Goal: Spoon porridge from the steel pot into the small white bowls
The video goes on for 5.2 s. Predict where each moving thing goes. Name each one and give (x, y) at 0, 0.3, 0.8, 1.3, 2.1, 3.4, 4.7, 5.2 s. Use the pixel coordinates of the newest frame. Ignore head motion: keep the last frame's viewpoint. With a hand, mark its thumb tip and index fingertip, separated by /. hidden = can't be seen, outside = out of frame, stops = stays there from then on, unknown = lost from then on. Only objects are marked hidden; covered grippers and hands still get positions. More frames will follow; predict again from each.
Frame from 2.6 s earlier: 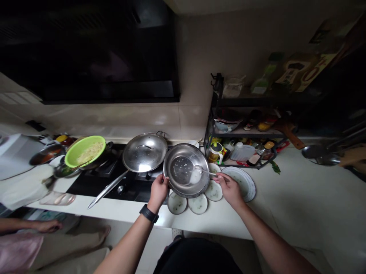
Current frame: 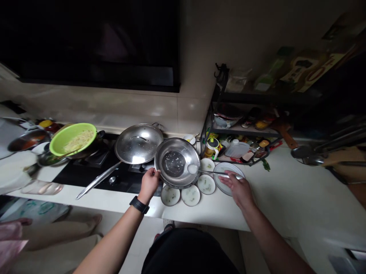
long metal spoon: (213, 172) (223, 169) (216, 169) (196, 159) (206, 165) (240, 178) (245, 181) (240, 180)
right hand: (227, 171)/(226, 172) (235, 168)/(234, 170) (221, 182)/(215, 177) (204, 170)/(196, 165) (215, 170)/(211, 168) (248, 198)/(241, 191) (268, 188)/(267, 190) (249, 195)/(244, 190)

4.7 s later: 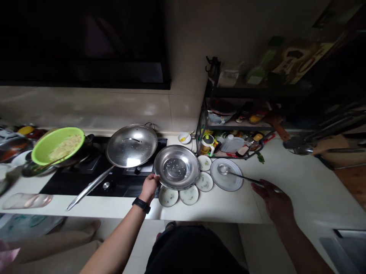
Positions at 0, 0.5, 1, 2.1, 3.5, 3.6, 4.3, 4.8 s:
long metal spoon: (241, 177) (237, 176) (215, 164) (216, 165) (215, 165) (216, 166) (212, 165) (191, 173)
left hand: (161, 174)/(155, 179) (162, 174)/(156, 178) (160, 175)/(159, 178) (153, 198)/(153, 197) (159, 197)/(157, 194) stops
right hand: (264, 182)/(263, 184) (246, 190)/(241, 185) (221, 167)/(219, 166) (228, 164)/(229, 166) (223, 164)/(222, 166) (225, 165)/(226, 167) (224, 164)/(225, 167) (197, 181)/(193, 179)

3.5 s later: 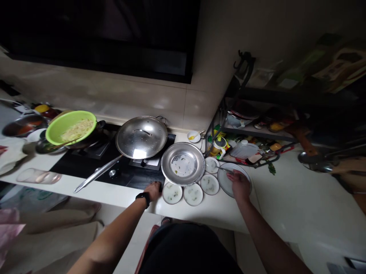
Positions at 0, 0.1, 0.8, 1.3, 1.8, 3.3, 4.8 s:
long metal spoon: (225, 170) (226, 170) (222, 169) (199, 174) (222, 169) (214, 167) (206, 172)
right hand: (234, 170)/(232, 171) (236, 171)/(235, 173) (237, 171)/(236, 173) (205, 184)/(200, 180) (232, 171)/(228, 171) (221, 177)/(215, 174) (216, 170)/(214, 171)

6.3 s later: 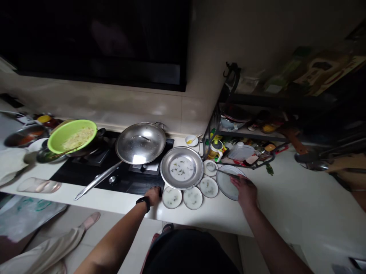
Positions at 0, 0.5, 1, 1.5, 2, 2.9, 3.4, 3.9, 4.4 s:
long metal spoon: (226, 174) (205, 174) (215, 169) (221, 173) (226, 173) (212, 169) (220, 174) (227, 173) (205, 173)
right hand: (239, 173)/(239, 176) (214, 170)/(214, 173) (223, 176)/(218, 176) (228, 172)/(227, 173) (239, 174)/(240, 177) (220, 179)/(215, 177) (229, 173)/(228, 174) (238, 173)/(239, 177) (213, 171)/(211, 172)

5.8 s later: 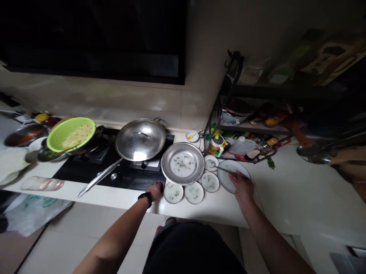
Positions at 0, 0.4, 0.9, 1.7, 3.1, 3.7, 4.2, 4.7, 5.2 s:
long metal spoon: (227, 171) (222, 166) (194, 170) (221, 169) (209, 168) (221, 169) (226, 166) (195, 168) (220, 167)
right hand: (237, 171)/(238, 174) (235, 167)/(236, 170) (201, 180)/(195, 178) (228, 169)/(227, 170) (216, 181)/(210, 176) (231, 170)/(230, 171) (238, 168)/(239, 169) (202, 172)/(200, 171) (223, 171)/(220, 169)

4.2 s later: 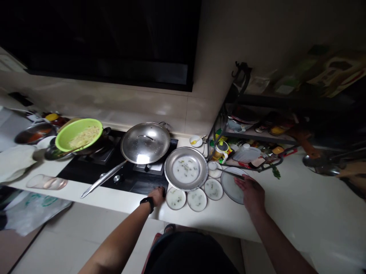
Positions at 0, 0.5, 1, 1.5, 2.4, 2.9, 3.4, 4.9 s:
long metal spoon: (230, 174) (199, 174) (224, 174) (217, 175) (203, 176) (223, 175) (229, 176) (225, 180)
right hand: (243, 176)/(244, 177) (206, 179)/(204, 178) (228, 178)/(224, 176) unknown

